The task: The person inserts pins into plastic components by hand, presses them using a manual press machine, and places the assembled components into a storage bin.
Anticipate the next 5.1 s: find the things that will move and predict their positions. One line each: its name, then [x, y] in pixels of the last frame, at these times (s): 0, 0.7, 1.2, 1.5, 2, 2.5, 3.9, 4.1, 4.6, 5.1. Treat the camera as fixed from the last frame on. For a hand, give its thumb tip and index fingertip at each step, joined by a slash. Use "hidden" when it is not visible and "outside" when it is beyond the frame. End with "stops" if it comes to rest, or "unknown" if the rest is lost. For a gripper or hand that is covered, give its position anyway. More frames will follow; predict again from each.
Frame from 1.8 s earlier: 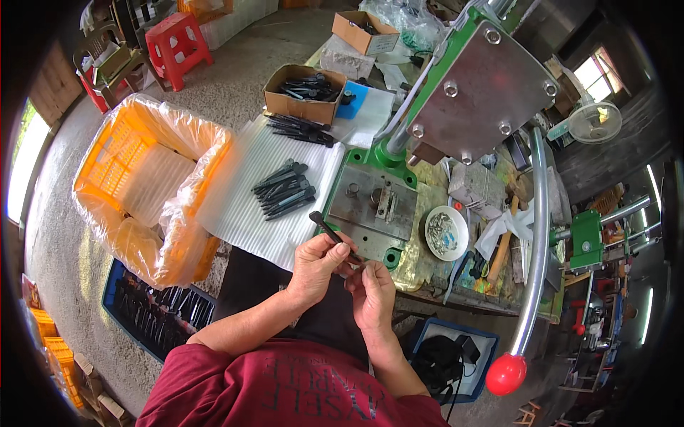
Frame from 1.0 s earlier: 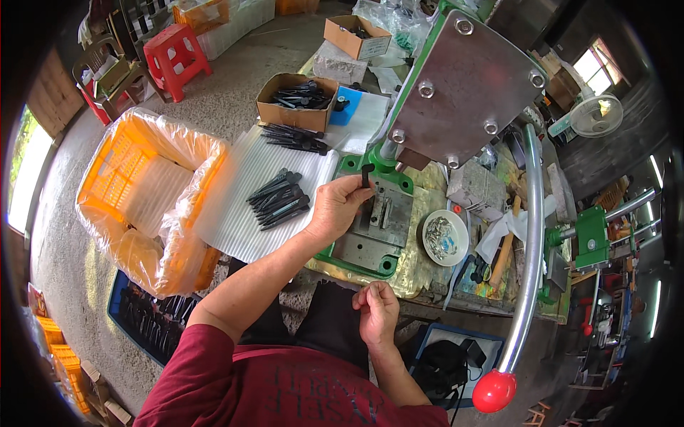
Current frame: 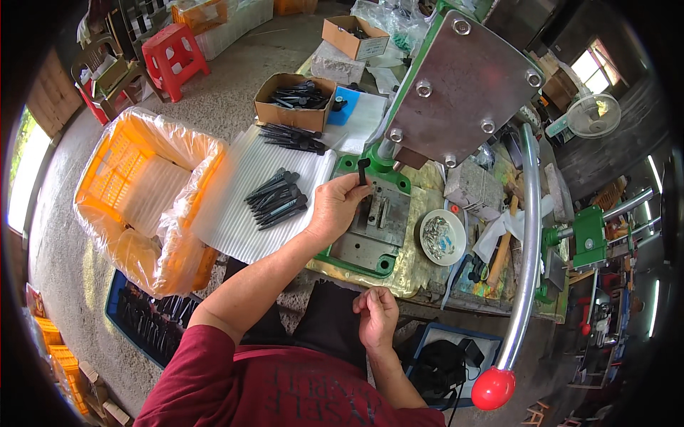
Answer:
black plastic hair clip: [362, 180] [379, 188] [380, 187] [378, 188] [379, 189] [384, 184] [272, 186] hidden hidden hidden
steel press lever with red knob: [531, 251] [531, 251] [537, 257] [540, 244] [491, 223] [542, 251] [533, 241] stops
left hand: [367, 189]/[367, 187] [375, 193]/[372, 191] [376, 192]/[372, 188] [378, 193]/[371, 189] [379, 197]/[378, 186] [383, 189]/[382, 181] [276, 199]/[276, 186] [278, 208]/[278, 198] [280, 184]/[277, 177] [279, 140]/[288, 129]
right hand: [374, 291]/[369, 295] [488, 326]/[485, 315] outside/[472, 403] outside/[491, 408] [412, 331]/[424, 334] outside/[471, 399] [413, 292]/[402, 294] [409, 291]/[398, 293] [404, 291]/[393, 293] [395, 294]/[387, 296]

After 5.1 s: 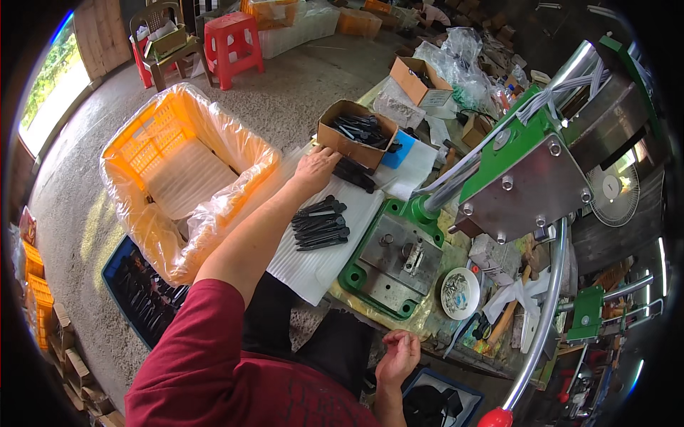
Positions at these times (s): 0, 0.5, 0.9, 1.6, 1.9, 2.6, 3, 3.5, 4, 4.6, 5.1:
black plastic hair clip: hidden [336, 177] [339, 173] [365, 296] [372, 304] [363, 296] [364, 302] [359, 303] [359, 307] stops
left hand: [330, 165]/[341, 156] [332, 181]/[338, 176] [334, 181]/[340, 173] [368, 300]/[372, 292] [374, 316]/[382, 310] [370, 304]/[369, 307] [367, 313]/[369, 310] [363, 313]/[366, 309] [363, 316]/[364, 315] stops
right hand: [408, 335]/[400, 336] [402, 332]/[393, 333] [402, 335]/[393, 336] [369, 317]/[361, 318] [383, 324]/[368, 328] [398, 329]/[389, 331] [466, 310]/[467, 309] [459, 298]/[461, 297] [461, 298]/[462, 295] [470, 298]/[472, 293] [456, 301]/[458, 299]

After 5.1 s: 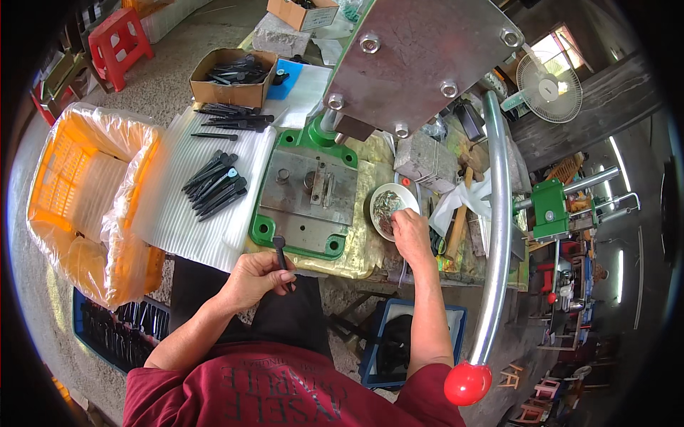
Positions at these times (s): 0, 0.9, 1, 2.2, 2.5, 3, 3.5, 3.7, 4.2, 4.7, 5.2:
black plastic hair clip: [283, 266] [285, 267] [285, 267] [289, 270] [289, 271] [300, 268] [303, 267] [301, 269] [297, 269] [297, 271] [282, 260]
small metal pin: hidden hidden hidden hidden [403, 216] [366, 242] [319, 269] [312, 268] [310, 271] [304, 279] [304, 272]
left hand: [291, 272]/[292, 274] [293, 274]/[295, 273] [293, 274]/[295, 273] [295, 278]/[297, 274] [296, 278]/[299, 275] [307, 276]/[309, 274] [312, 280]/[317, 278] [311, 279]/[316, 277] [306, 277]/[311, 278] [303, 284]/[303, 286] [294, 271]/[300, 272]
right hand: [396, 222]/[397, 220] [407, 216]/[409, 213] [404, 217]/[407, 214] [401, 217]/[405, 211] [403, 216]/[409, 209] [372, 244]/[377, 234] [328, 267]/[339, 253] [320, 268]/[334, 255] [316, 270]/[328, 258] [312, 273]/[316, 269] [313, 270]/[316, 274]

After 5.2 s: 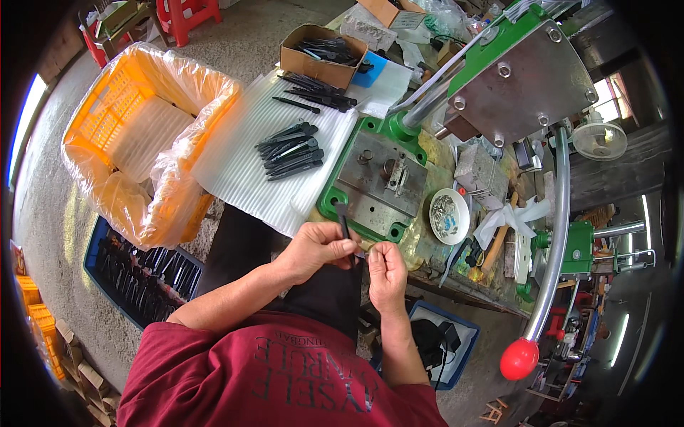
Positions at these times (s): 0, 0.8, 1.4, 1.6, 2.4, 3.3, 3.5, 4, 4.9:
black plastic hair clip: [346, 235] [337, 227] [341, 225] [346, 216] [381, 146] [398, 156] stops
steel press lever with red knob: [559, 235] [559, 235] [559, 235] [559, 235] [559, 235] [559, 235] [559, 235] [586, 230] [582, 229]
left hand: [356, 248]/[359, 250] [343, 231]/[349, 229] [351, 232]/[354, 228] [355, 221]/[358, 219] [386, 151]/[386, 149] [398, 161]/[399, 153] [400, 162]/[401, 153] [398, 161]/[402, 153] [404, 161]/[403, 152]
right hand: [371, 251]/[372, 256] [370, 249]/[364, 253] [366, 239]/[360, 244] [371, 235]/[366, 239] [378, 249]/[373, 253] [471, 282]/[461, 276] [543, 340]/[536, 324] [543, 398]/[526, 371] [526, 394]/[508, 366]

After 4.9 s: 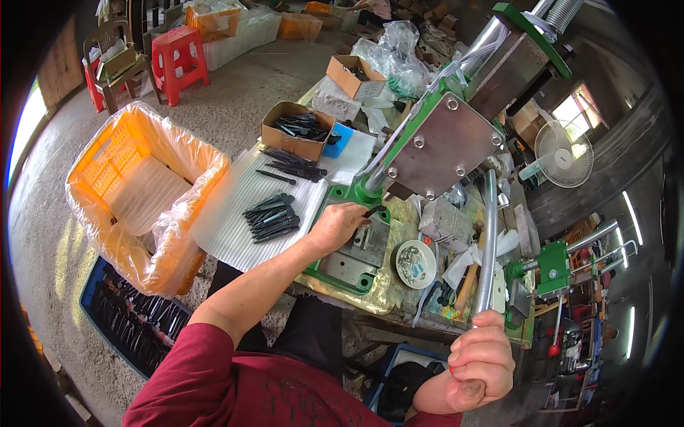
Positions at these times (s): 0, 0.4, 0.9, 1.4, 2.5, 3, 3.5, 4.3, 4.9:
black plastic hair clip: [363, 217] [352, 201] [315, 200] [268, 205] hidden hidden hidden hidden hidden
bunch of black plastic hair clips: [271, 218] [271, 218] [271, 218] [271, 218] [272, 216] [276, 214] [279, 213] [274, 210] [254, 194]
left hand: [367, 221]/[365, 213] [358, 209]/[355, 208] [322, 201]/[325, 204] [268, 218]/[263, 211] [281, 233]/[280, 196] [284, 230]/[281, 198] [285, 227]/[281, 205] [280, 221]/[280, 205] [263, 202]/[258, 179]
right hand: [473, 389]/[459, 371] [486, 388]/[493, 356] [387, 317]/[382, 317] [395, 295]/[394, 297] [389, 291]/[391, 292] [389, 290]/[391, 291] [389, 291]/[391, 291] [391, 291]/[391, 293] [332, 270]/[331, 264]

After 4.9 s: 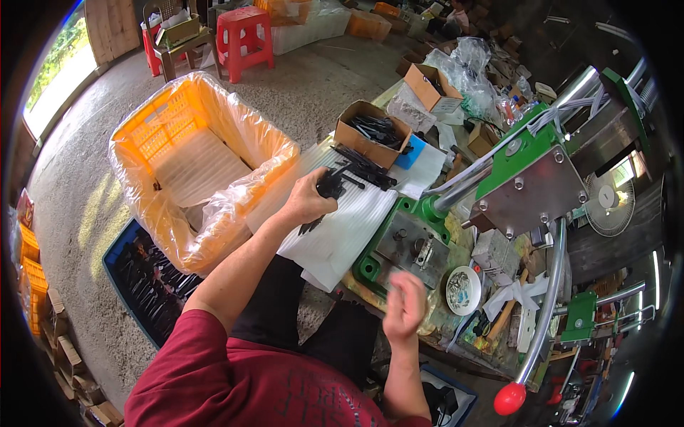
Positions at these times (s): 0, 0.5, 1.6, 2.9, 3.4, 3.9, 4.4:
bunch of black plastic hair clips: [325, 191] [296, 175] [306, 198] [297, 185] [107, 239] [110, 277] [161, 280]
left hand: [331, 200]/[328, 175] [316, 180]/[314, 167] [344, 220]/[339, 187] [341, 184]/[330, 169] [229, 200]/[213, 182] [143, 254]/[138, 252] [182, 261]/[175, 266]
right hand: [393, 285]/[394, 278] [324, 258]/[325, 242] [340, 185]/[334, 177] [362, 201]/[359, 186] [365, 200]/[353, 190] stops

